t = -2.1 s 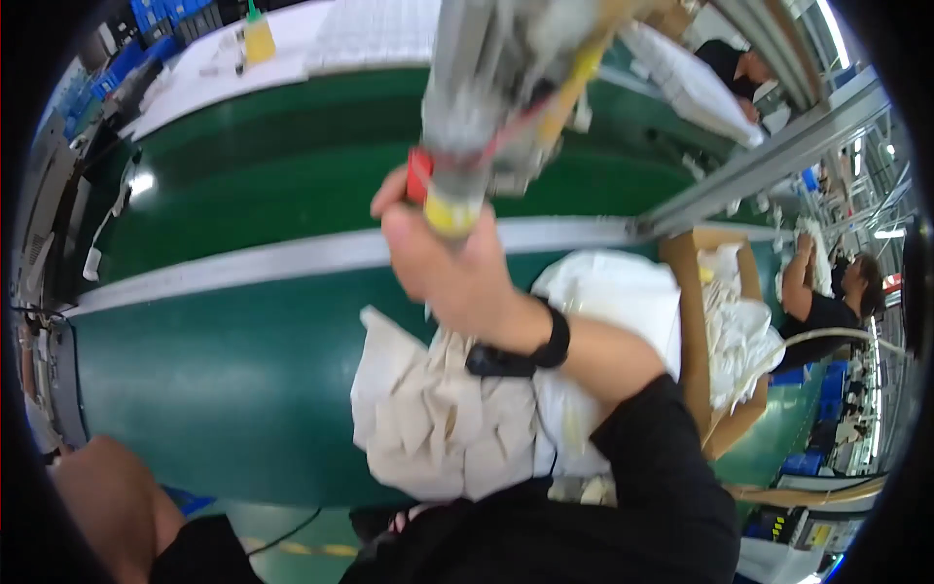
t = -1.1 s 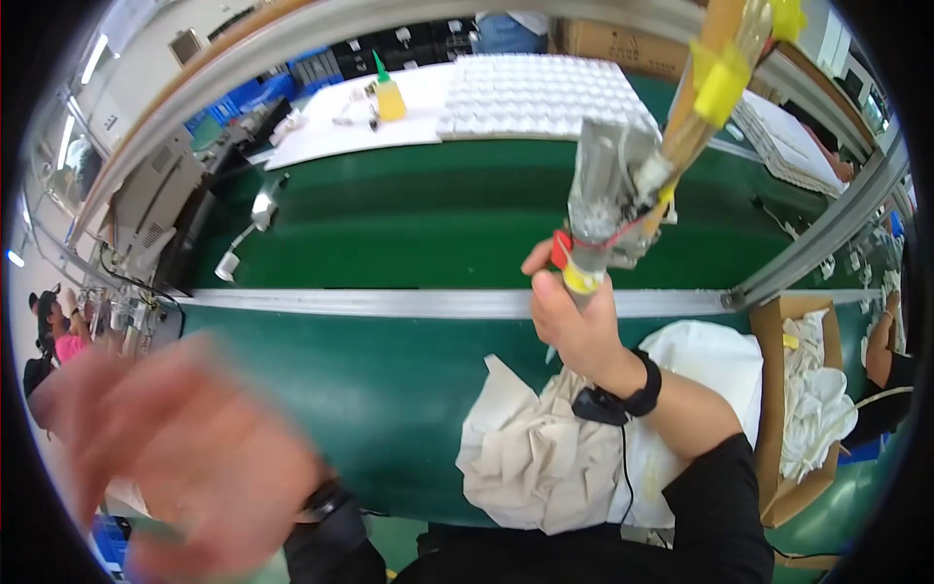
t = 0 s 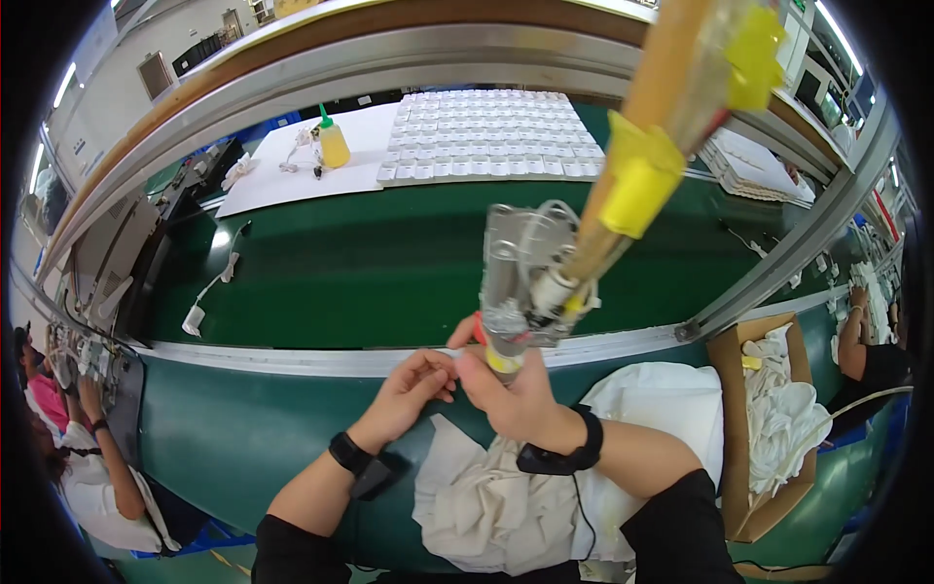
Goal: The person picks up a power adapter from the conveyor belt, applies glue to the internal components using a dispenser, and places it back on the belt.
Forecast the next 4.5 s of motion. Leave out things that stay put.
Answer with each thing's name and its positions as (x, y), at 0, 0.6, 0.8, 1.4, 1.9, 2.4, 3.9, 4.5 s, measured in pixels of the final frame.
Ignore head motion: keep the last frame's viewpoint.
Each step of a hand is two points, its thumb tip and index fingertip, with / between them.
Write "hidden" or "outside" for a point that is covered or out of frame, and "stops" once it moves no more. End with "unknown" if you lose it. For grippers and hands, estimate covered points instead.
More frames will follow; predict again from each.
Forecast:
hanging glue dispenser with red trigger: (506, 343) (502, 331) (512, 326) (495, 321) (507, 321) (533, 319) (548, 285) (541, 295)
white corded power adapter: (193, 321) (193, 321) (193, 321) (193, 321) (193, 321) (193, 321) (457, 398) hidden
left hand: (443, 373)/(453, 366) (445, 368)/(457, 355) (448, 370)/(459, 357) (443, 374)/(453, 348) (454, 374)/(462, 351) (462, 379)/(472, 368) (479, 386)/(479, 371) unknown
right hand: (462, 357)/(460, 342) (463, 349)/(458, 335) (473, 343)/(470, 326) (464, 345)/(458, 338) (473, 344)/(466, 334) (483, 335)/(476, 326) (491, 305)/(482, 298) (484, 305)/(479, 307)

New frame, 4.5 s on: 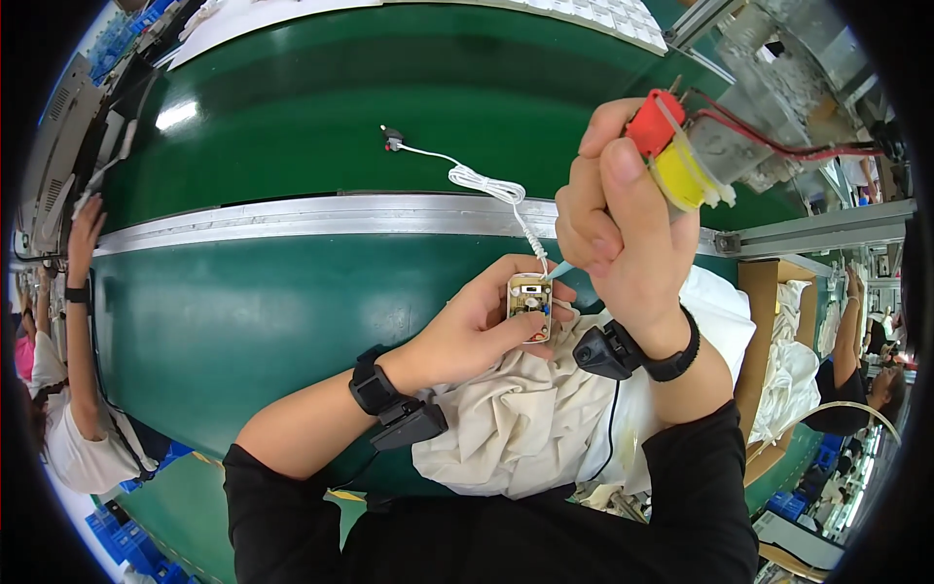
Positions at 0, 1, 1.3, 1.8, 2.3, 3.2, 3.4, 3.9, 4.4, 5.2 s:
hanging glue dispenser with red trigger: (718, 152) (720, 152) (726, 174) (710, 188) (700, 212) (560, 177) (567, 174) (552, 137) (543, 149) (559, 155)
white corded power adapter: hidden (533, 309) (509, 294) (479, 300) (484, 308) hidden hidden hidden hidden hidden
right hand: (619, 136)/(589, 140) (624, 133)/(583, 133) (621, 159)/(575, 152) (586, 191)/(558, 166) (586, 221)/(532, 176) (490, 207)/(486, 144) (485, 212)/(467, 150) (478, 180)/(459, 150) (446, 179)/(440, 171) (447, 178)/(439, 168)

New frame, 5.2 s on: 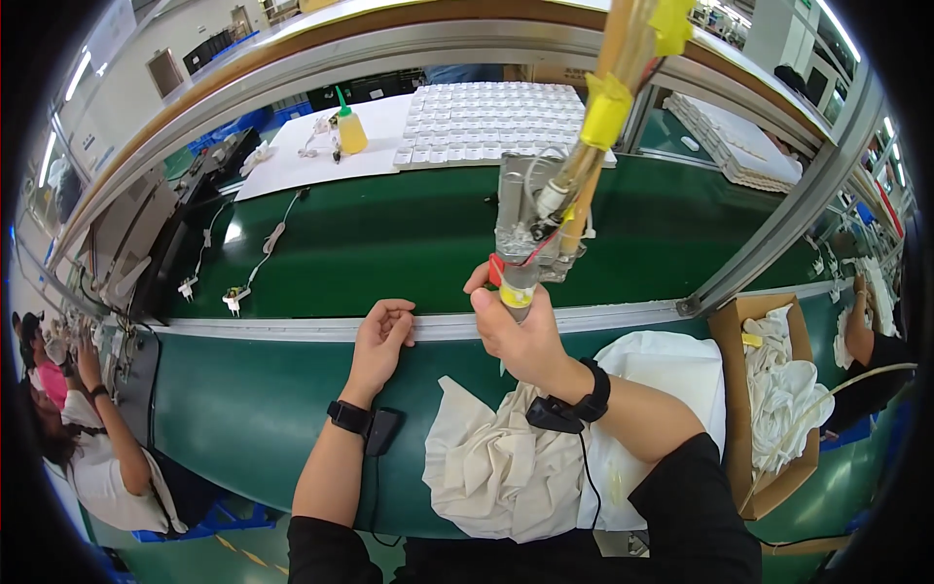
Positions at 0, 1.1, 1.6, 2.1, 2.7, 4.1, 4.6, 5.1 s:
hanging glue dispenser with red trigger: (520, 279) (520, 269) (517, 267) (513, 265) hidden (500, 267) (495, 263) (489, 266)
left hand: (408, 317)/(411, 308) (405, 316)/(409, 306) (404, 315)/(409, 306) (402, 315)/(406, 307) (402, 318)/(406, 308) (397, 319)/(402, 307) (395, 317)/(399, 307) (291, 277)/(282, 270)

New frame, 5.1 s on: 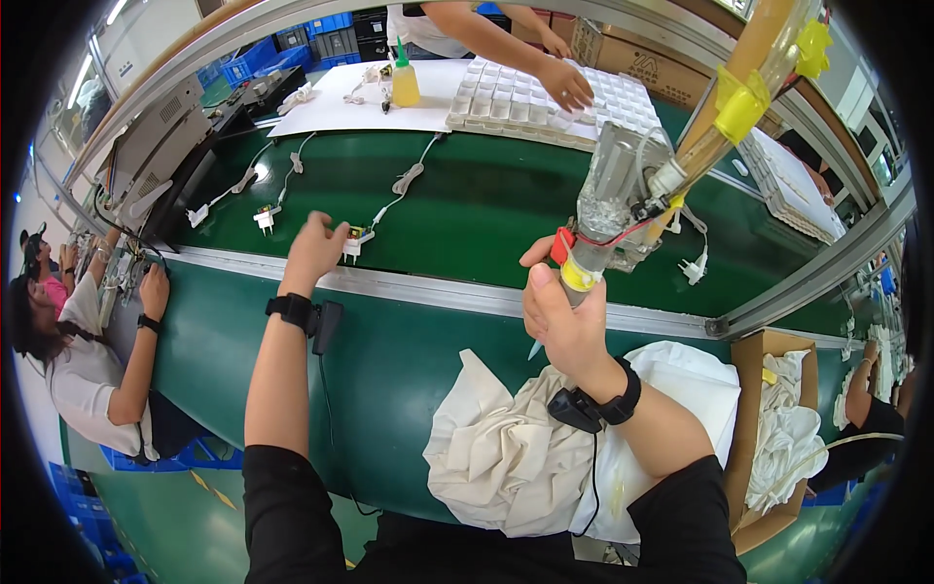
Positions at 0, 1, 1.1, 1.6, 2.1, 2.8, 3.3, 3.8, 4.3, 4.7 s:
hanging glue dispenser with red trigger: (588, 258) (629, 214) (623, 221) (610, 228) (612, 225) (546, 221) (501, 234) (501, 238) (480, 242) (475, 236)
white corded power adapter: (353, 242) (527, 353) (526, 358) (521, 365) (513, 355) (469, 337) (448, 337) (438, 333) (462, 224) (458, 222)
left hand: (336, 225)/(327, 215) (536, 356)/(549, 330) (538, 362)/(551, 333) (531, 373)/(547, 341) (524, 360)/(539, 332) (477, 335)/(500, 315) (453, 325)/(488, 315) (447, 323)/(481, 310) (490, 237)/(491, 201) (297, 191)/(284, 187)
right hand: (532, 268)/(527, 263) (573, 223)/(557, 227) (569, 226)/(561, 233) (561, 227)/(544, 234) (562, 224)/(544, 232) (495, 221)/(486, 230) (449, 249)/(447, 246) (437, 251)/(437, 239) (411, 253)/(411, 251) (401, 253)/(400, 250)

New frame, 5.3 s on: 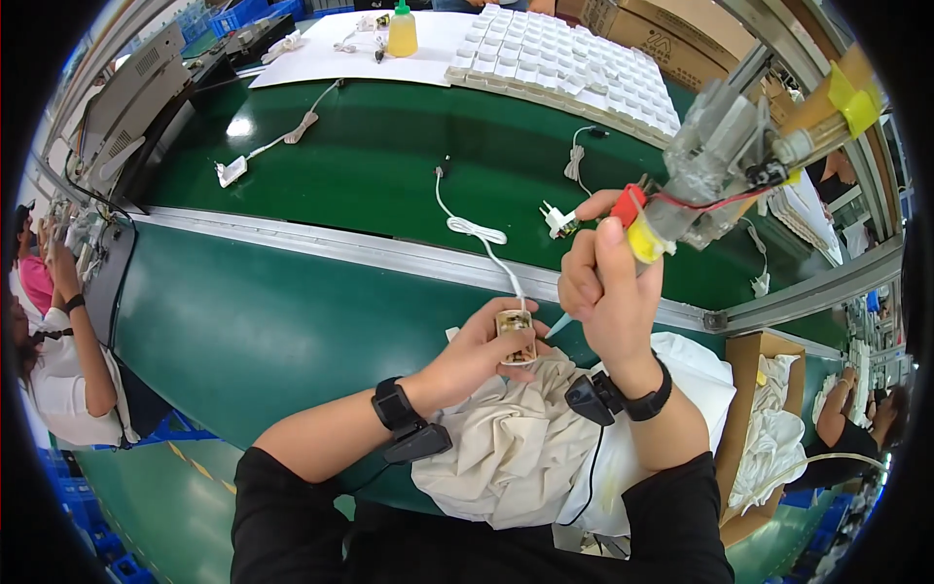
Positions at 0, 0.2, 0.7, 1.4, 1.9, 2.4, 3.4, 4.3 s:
hanging glue dispenser with red trigger: (665, 220) (656, 216) (629, 208) (596, 216) (569, 206) (527, 209) (578, 228) (579, 218)
white corded power adapter: (515, 337) (519, 343) (505, 350) (477, 329) (460, 323) (446, 325) (485, 201) (513, 214)
white corded power adapter: (232, 171) (232, 171) (232, 171) (232, 171) (232, 171) (232, 171) (232, 171) (342, 196)
left hand: (523, 328)/(524, 305) (531, 344)/(542, 317) (515, 357)/(533, 322) (483, 327)/(504, 301) (466, 317)/(489, 298) (443, 302)/(479, 301) (516, 204)/(510, 173) (350, 182)/(359, 181)
right hand: (607, 215)/(581, 214) (601, 211)/(574, 208) (575, 204)/(548, 202) (541, 207)/(514, 215) (511, 202)/(487, 206) (462, 220)/(449, 213) (498, 232)/(467, 229) (488, 226)/(467, 221)

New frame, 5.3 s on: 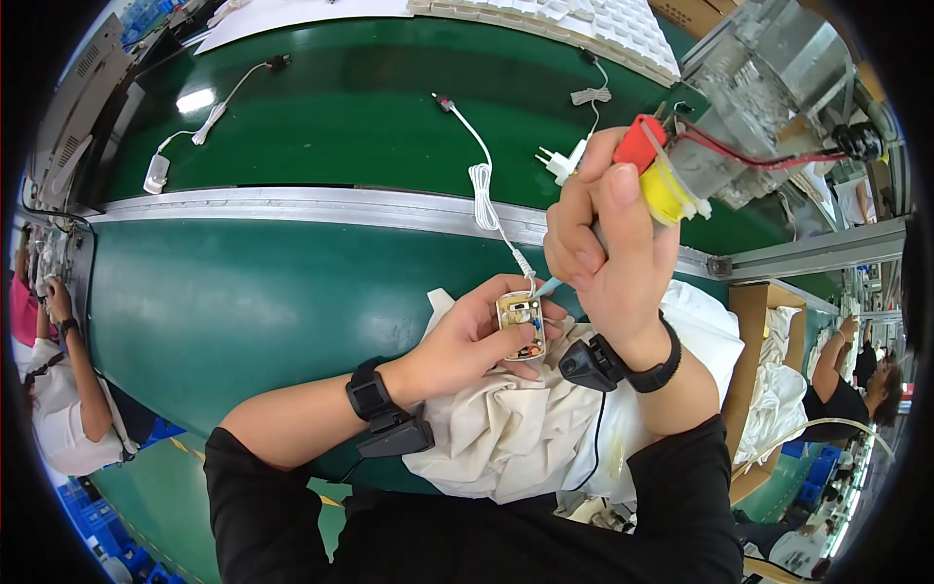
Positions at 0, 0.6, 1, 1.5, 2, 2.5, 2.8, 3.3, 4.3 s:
hanging glue dispenser with red trigger: (696, 169) (672, 186) (642, 184) (587, 191) (587, 182) (664, 210) (656, 192) (687, 224) (715, 172)
white corded power adapter: (521, 326) (477, 303) (446, 304) (416, 306) (403, 316) (447, 157) (485, 128) stops
white corded power adapter: (156, 174) (156, 174) (156, 174) (156, 174) (156, 174) (156, 174) (156, 174) (180, 167) (514, 332)
left hand: (532, 327)/(544, 289) (488, 289)/(511, 264) (467, 286)/(493, 263) (442, 280)/(486, 265) (437, 285)/(480, 266) (516, 157)/(504, 93) (367, 109)/(341, 70) (207, 159)/(193, 156) (521, 333)/(537, 288)
right hand: (626, 159)/(579, 157) (594, 177)/(536, 172) (553, 177)/(505, 174) (485, 203)/(452, 182) (465, 201)/(435, 162) (531, 218)/(464, 202) (537, 202)/(484, 177) (577, 249)/(518, 214) (639, 151)/(576, 143)

